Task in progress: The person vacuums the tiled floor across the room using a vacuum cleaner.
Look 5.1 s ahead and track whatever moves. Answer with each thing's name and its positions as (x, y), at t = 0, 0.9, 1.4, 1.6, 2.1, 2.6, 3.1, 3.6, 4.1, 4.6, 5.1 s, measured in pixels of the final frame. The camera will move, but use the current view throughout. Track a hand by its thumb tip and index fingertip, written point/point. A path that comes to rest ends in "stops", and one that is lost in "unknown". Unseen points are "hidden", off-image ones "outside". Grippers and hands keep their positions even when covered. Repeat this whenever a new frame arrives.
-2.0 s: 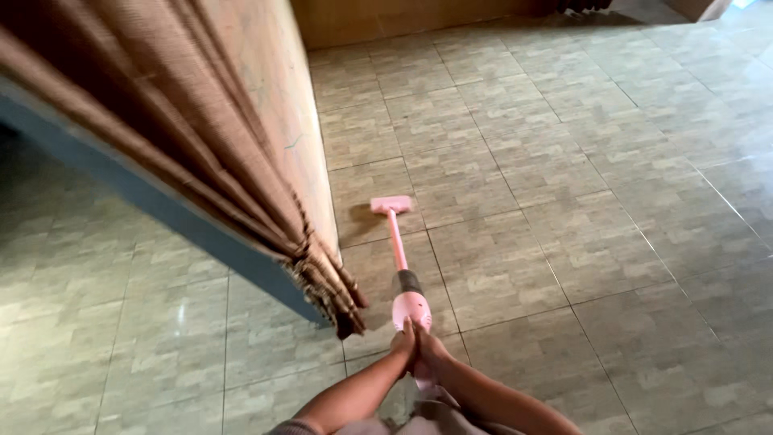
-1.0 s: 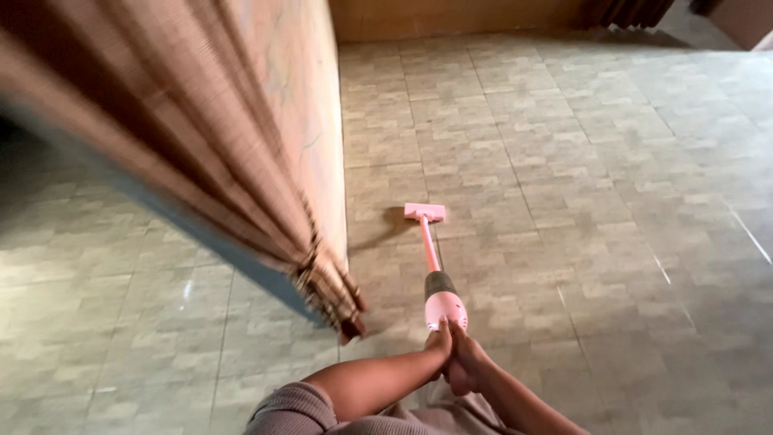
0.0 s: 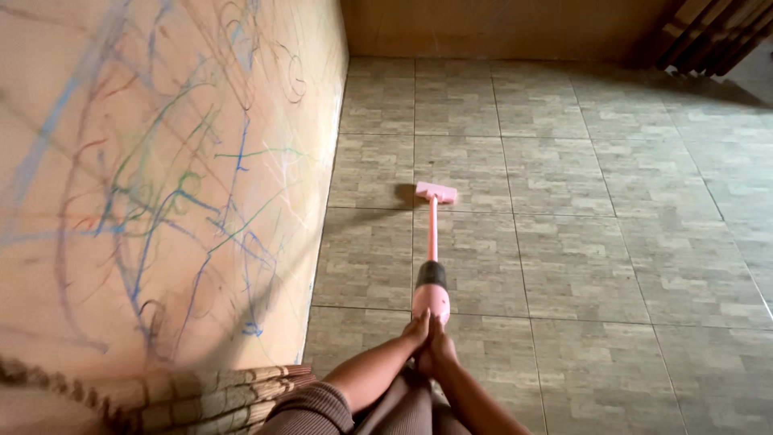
pink stick vacuum cleaner: (432, 273) outside outside (462, 412) (486, 316) (485, 345) outside outside outside (504, 399) outside
left hand: (430, 301)/(425, 314) outside outside outside (478, 350)/(471, 364) (480, 385)/(474, 402) outside outside outside (489, 428)/(483, 426) outside
right hand: (437, 312)/(418, 331) outside outside outside (487, 363)/(463, 372) (495, 401)/(463, 393) outside outside outside outside outside

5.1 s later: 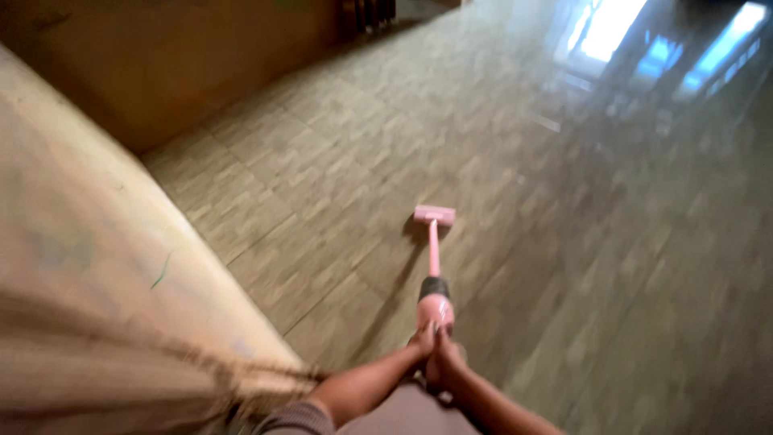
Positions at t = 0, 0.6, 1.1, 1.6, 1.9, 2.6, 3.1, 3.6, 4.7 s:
pink stick vacuum cleaner: (435, 288) (410, 434) (438, 377) (500, 287) (507, 283) outside outside (443, 333) outside
left hand: (430, 312)/(433, 331) outside (433, 419)/(431, 433) (492, 312)/(484, 327) (500, 311)/(492, 326) outside outside (454, 371)/(465, 402) outside
right hand: (445, 323)/(427, 332) outside outside (500, 323)/(477, 318) (505, 319)/(478, 321) outside outside (464, 381)/(449, 403) outside

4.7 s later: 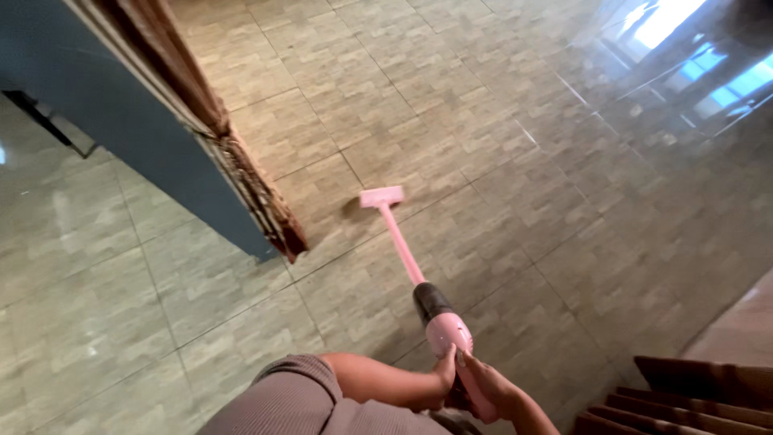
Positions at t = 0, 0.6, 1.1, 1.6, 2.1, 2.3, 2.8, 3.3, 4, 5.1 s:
pink stick vacuum cleaner: (429, 298) (427, 276) (367, 186) (355, 215) (381, 271) (377, 269) (359, 241) (333, 247) (357, 361) (431, 208)
left hand: (455, 344)/(475, 382) (463, 306)/(474, 330) (391, 208)/(394, 227) (387, 240)/(397, 253) (417, 289)/(430, 300) (410, 283)/(428, 293) (389, 263)/(402, 277) (362, 267)/(374, 286) (357, 417)/outside (415, 229)/(405, 244)
right hand: (465, 352)/(452, 377) (476, 317)/(459, 338) (399, 216)/(386, 232) (394, 241)/(389, 265) (431, 299)/(430, 323) (423, 294)/(429, 319) (400, 269)/(396, 298) (360, 278)/(338, 293) outside (411, 238)/(394, 240)

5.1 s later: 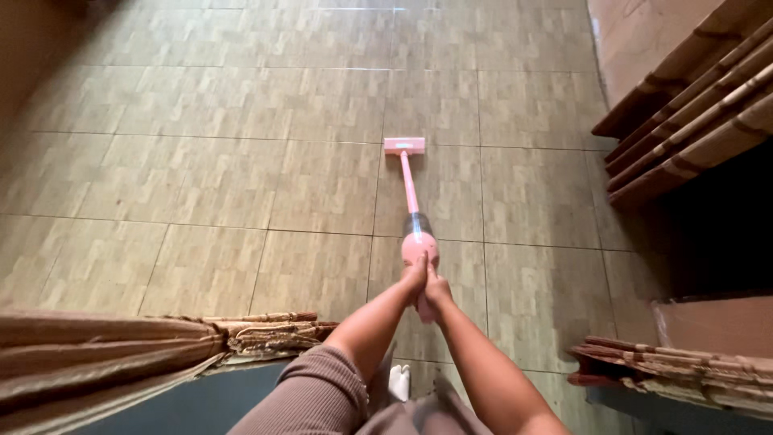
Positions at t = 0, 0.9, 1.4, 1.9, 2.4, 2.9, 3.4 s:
pink stick vacuum cleaner: (417, 224) outside (481, 313) (474, 207) (460, 282) (444, 371) (474, 281)
left hand: (423, 251)/(421, 267) outside (489, 356)/(482, 378) (476, 234)/(460, 244) (451, 321)/(439, 334) (445, 424)/outside (468, 319)/(454, 338)
right hand: (432, 262)/(417, 275) outside (497, 373)/(475, 392) (478, 246)/(459, 259) (453, 336)/(434, 333) outside (464, 336)/(442, 339)

